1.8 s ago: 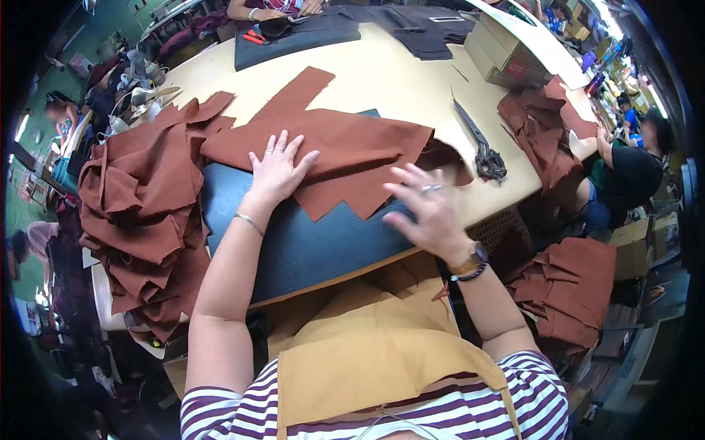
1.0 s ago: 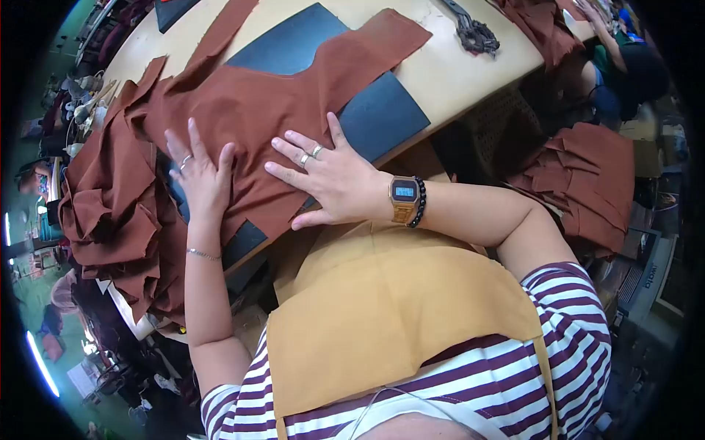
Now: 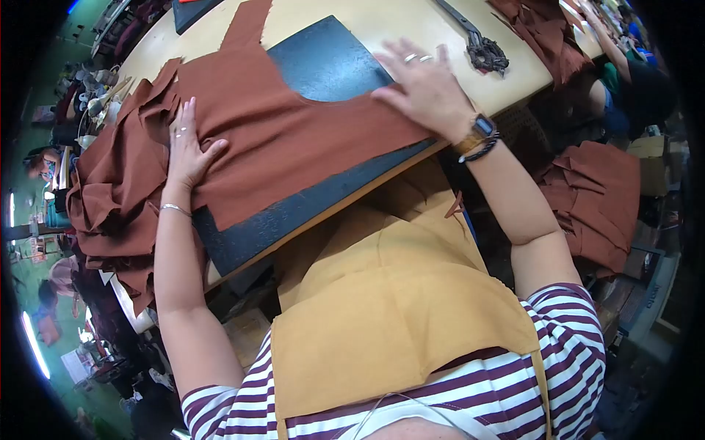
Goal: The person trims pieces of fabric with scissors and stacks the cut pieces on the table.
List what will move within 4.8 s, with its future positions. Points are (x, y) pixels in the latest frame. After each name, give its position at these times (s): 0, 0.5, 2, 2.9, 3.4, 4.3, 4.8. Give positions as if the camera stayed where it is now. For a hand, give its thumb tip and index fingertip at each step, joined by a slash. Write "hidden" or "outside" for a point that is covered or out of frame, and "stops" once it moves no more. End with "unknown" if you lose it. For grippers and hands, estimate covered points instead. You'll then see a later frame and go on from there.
rust-brown fabric panel: (256, 137) (227, 128) hidden hidden hidden hidden (215, 113)
large scissors with cloth-wrapped handles: (474, 36) (473, 35) (386, 160) (385, 153) (388, 148) (389, 138) (473, 105)
left hand: (224, 141)/(194, 98) (362, 129)/(366, 88) unknown
right hand: (379, 91)/(381, 53) (484, 54)/(487, 47) (404, 189)/(408, 197) (405, 189)/(409, 195) (407, 183)/(408, 191) (406, 174)/(404, 178) (502, 125)/(478, 142)

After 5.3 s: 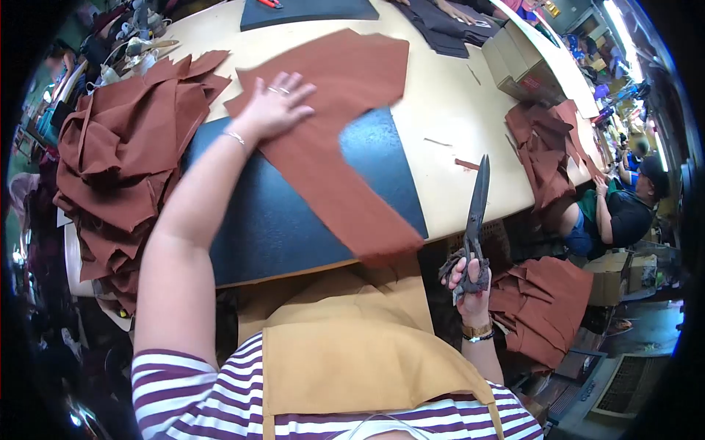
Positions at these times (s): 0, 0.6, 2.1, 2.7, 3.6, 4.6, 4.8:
rust-brown fabric panel: (322, 104) (270, 119) (278, 124) (277, 122) (288, 109) (280, 140) hidden
large scissors with cloth-wrapped handles: (473, 231) (418, 258) (410, 270) (397, 262) (383, 252) (378, 255) (378, 258)
left hand: (308, 111)/(308, 87) (321, 273)/(323, 213) (339, 294)/(341, 233) (339, 299)/(343, 235) (310, 210)/(328, 193) (302, 240)/(284, 179) unknown
right hand: (476, 260)/(459, 270) (444, 298)/(439, 305) (433, 309)/(436, 310) (417, 298)/(423, 301) (401, 288)/(405, 296) (411, 275)/(404, 292) (412, 278)/(405, 294)

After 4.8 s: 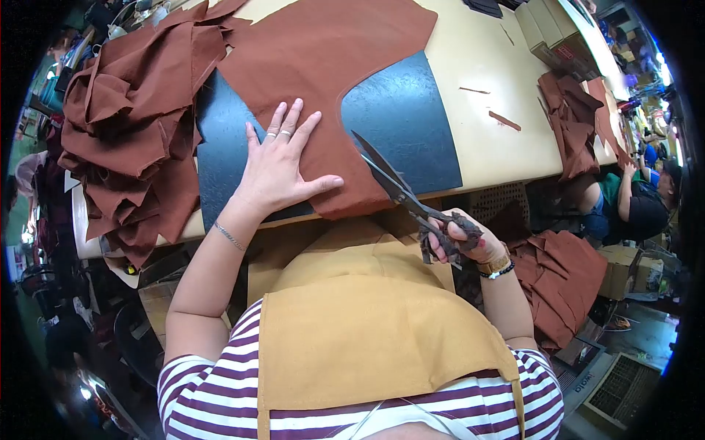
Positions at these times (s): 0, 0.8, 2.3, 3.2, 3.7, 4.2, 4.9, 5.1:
rust-brown fabric panel: hidden hidden (327, 65) (305, 87) (300, 93) (291, 100) (279, 109) (280, 111)
large scissors with cloth-wrapped handles: (411, 202) (404, 202) (393, 192) (395, 197) (398, 198) (399, 201) (398, 200) (394, 197)
right hand: (448, 226)/(436, 244) (426, 240)/(429, 246) (415, 227)/(418, 235) (413, 232)/(418, 240) (419, 237)/(423, 244) (417, 237)/(421, 243) (416, 236)/(418, 242) (410, 230)/(413, 236)

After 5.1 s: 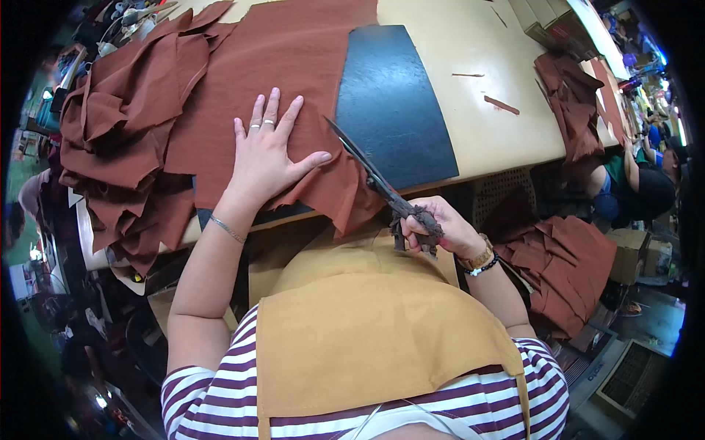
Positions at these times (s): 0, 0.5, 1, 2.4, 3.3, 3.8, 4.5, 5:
rust-brown fabric panel: (266, 112) (268, 116) (269, 120) hidden (295, 110) (294, 113) (297, 122) (295, 135)
large scissors with cloth-wrapped handles: (386, 190) (384, 189) (387, 190) (400, 192) (396, 171) (395, 172) stops
right hand: (404, 224)/(408, 230) (402, 225)/(404, 233) (399, 223)/(399, 232) (411, 218)/(407, 231) (403, 209)/(398, 217) (400, 200)/(399, 216) (402, 197)/(402, 215) (402, 205)/(398, 218)

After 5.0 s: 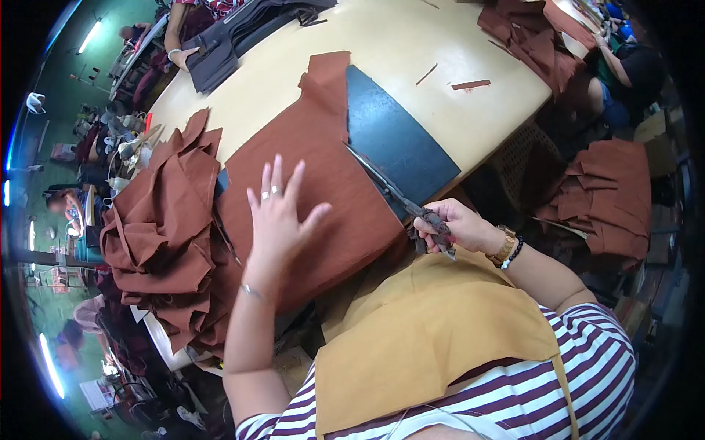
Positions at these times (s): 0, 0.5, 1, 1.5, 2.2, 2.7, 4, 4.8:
rust-brown fabric panel: (308, 203) (314, 206) (317, 209) (320, 213) (323, 211) hidden (301, 211) (296, 217)
large scissors with cloth-wrapped handles: (403, 201) (400, 199) (401, 199) (400, 198) (400, 198) (400, 200) (436, 165) (445, 184)
right hand: (418, 223)/(421, 234) (415, 220)/(415, 230) (420, 216)/(429, 227) (420, 222)/(423, 229) (417, 220)/(424, 231) (416, 219)/(422, 232) (464, 176)/(455, 205) (477, 193)/(468, 224)

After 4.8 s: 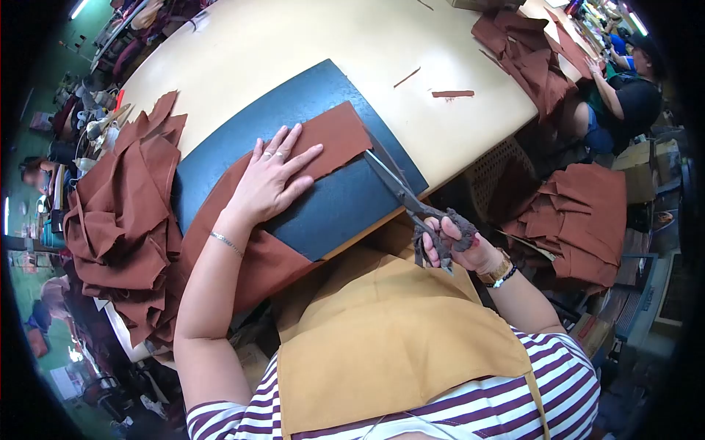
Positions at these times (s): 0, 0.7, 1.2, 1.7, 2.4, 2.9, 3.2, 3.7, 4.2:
rust-brown fabric panel: (251, 220) (250, 228) (249, 233) hidden hidden (250, 238) (237, 246) (265, 198) (264, 194)
large scissors with cloth-wrapped handles: (410, 200) (404, 202) (408, 200) (406, 201) (410, 202) (410, 196) (419, 178) (429, 155) (424, 154)
right hand: (443, 215)/(431, 244) (418, 239)/(421, 244) (421, 229)/(425, 238) (420, 237)/(423, 244) (425, 238)/(429, 245) (422, 226)/(425, 234) (441, 205)/(439, 218) (433, 189)/(432, 191) (431, 184)/(425, 186)

